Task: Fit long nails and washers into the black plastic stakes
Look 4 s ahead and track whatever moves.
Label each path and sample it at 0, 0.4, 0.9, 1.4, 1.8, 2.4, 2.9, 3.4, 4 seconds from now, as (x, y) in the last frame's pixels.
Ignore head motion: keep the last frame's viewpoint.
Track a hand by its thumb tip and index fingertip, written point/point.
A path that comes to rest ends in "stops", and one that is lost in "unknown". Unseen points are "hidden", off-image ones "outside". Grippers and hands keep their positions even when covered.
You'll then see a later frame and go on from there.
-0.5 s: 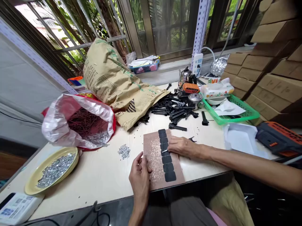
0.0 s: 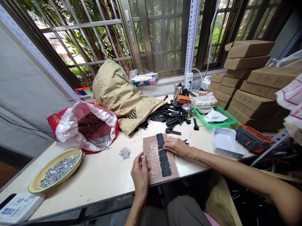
bunch of black plastic stakes: hidden hidden hidden (145, 134) (143, 136) (149, 134) (143, 136) (125, 157) (127, 170)
left hand: (146, 156)/(144, 153) (146, 156)/(144, 153) (145, 157)/(143, 154) (151, 130)/(152, 131) (152, 131)/(154, 133) (154, 126)/(155, 128) (147, 129)/(149, 127) (130, 151)/(132, 148) (137, 171)/(134, 165)
right hand: (165, 149)/(166, 151) (221, 175)/(224, 179) (176, 132)/(174, 132) (170, 129)/(165, 126) (171, 125)/(169, 122) (162, 121)/(159, 116) (150, 141)/(145, 129) (126, 179)/(127, 153) (123, 185)/(123, 157)

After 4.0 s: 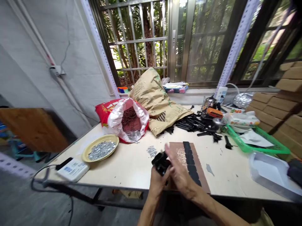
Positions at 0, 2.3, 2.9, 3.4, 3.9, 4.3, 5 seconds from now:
bunch of black plastic stakes: (161, 164) (124, 170) (136, 165) (131, 168) (125, 171) (119, 164) (139, 163)
long metal nail: hidden hidden hidden hidden (136, 141) (135, 140) (139, 150)
left hand: (171, 167)/(167, 162) (133, 166)/(131, 167) (145, 165)/(145, 164) (141, 165)/(140, 163) (134, 164)/(131, 165) (130, 162)/(128, 161) (137, 166)/(139, 160)
right hand: (170, 174)/(165, 150) (134, 140)/(136, 137) (146, 137)/(147, 128) (144, 139)/(142, 140) (137, 141)/(138, 143) (137, 141)/(137, 135) (144, 145)/(143, 147)

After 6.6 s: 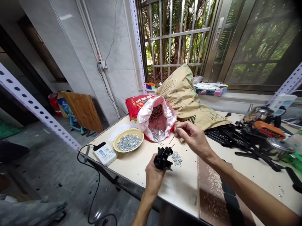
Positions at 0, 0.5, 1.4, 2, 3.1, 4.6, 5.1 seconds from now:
bunch of black plastic stakes: (163, 159) (166, 160) (144, 156) (153, 156) (147, 152) (191, 163) (189, 160)
long metal nail: (172, 139) (164, 147) hidden hidden hidden hidden hidden
left hand: (166, 164)/(164, 160) (169, 164)/(166, 161) (152, 158)/(149, 155) (161, 161)/(159, 159) (156, 155)/(152, 152) (211, 169)/(197, 163) (201, 168)/(194, 162)
right hand: (178, 130)/(177, 131) (171, 148)/(168, 146) (164, 144)/(162, 144) (178, 135)/(174, 136) (163, 143)/(160, 143) (205, 159)/(192, 161) (197, 156)/(191, 158)

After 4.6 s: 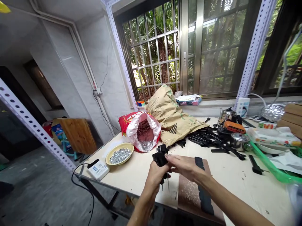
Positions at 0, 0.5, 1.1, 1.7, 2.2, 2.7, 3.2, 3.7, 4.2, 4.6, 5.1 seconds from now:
bunch of black plastic stakes: (161, 159) (163, 159) (167, 159) (165, 160) (164, 163) (161, 167) (150, 165) (160, 171) (149, 171) (143, 168) (151, 173)
small bunch of black plastic stakes: hidden hidden hidden (176, 160) (179, 160) (178, 170) (178, 166) (174, 172) (188, 170) (189, 177) (187, 182)
left hand: (174, 161)/(169, 160) (172, 164)/(169, 161) (175, 164)/(172, 163) (173, 162)/(170, 162) (171, 164)/(172, 158) (166, 162)/(167, 156) (160, 161)/(162, 166) (168, 168)/(168, 161) (160, 168)/(160, 163) (153, 163)/(153, 170) (159, 165)/(157, 161)
right hand: (167, 153)/(163, 158) (167, 154)/(165, 158) (168, 157)/(164, 154) (172, 160)/(169, 158) (171, 160)/(168, 158) (169, 166)/(167, 168) (173, 167)/(171, 168) (170, 172)/(169, 165) (182, 172)/(182, 158) (183, 176)/(184, 164) (181, 179)/(183, 167)

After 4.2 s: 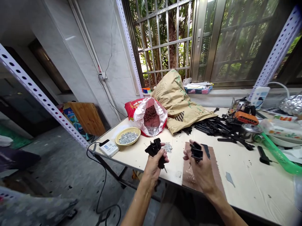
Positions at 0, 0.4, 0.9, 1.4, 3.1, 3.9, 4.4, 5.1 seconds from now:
bunch of black plastic stakes: (156, 151) (151, 149) (158, 154) (155, 154) (165, 151) (161, 149) (173, 149) (192, 130)
small bunch of black plastic stakes: (196, 153) (196, 158) (194, 163) (194, 164) (196, 132) stops
left hand: (167, 150)/(166, 146) (160, 145)/(159, 151) (166, 147)/(164, 144) (164, 148)/(162, 147) (174, 151)/(172, 152) (170, 147)/(169, 142) (183, 153)/(182, 148) (189, 135)/(190, 127)
right hand: (189, 155)/(189, 142) (189, 159)/(190, 148) (187, 161)/(189, 150) (186, 161)/(188, 151) (190, 120)/(188, 117) (196, 125)/(191, 112) (181, 151)/(175, 141) (215, 146)/(214, 138)

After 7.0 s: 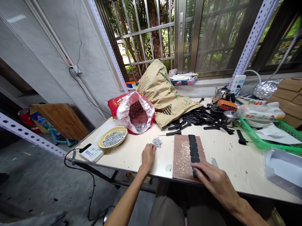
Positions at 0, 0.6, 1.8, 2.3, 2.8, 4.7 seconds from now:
black plastic stake with nail: (208, 171) (192, 164) (201, 166) (200, 165) (200, 167) (209, 135)
left hand: (155, 147)/(156, 149) (170, 154)/(171, 156) (176, 158)/(176, 158) (177, 159)/(177, 159) (178, 160)/(177, 161) (181, 157)/(182, 150)
right hand: (199, 170)/(192, 166) (180, 161)/(173, 155) (184, 161)/(184, 162) (184, 162)/(183, 163) (185, 163)/(183, 165) (196, 141)/(195, 144)

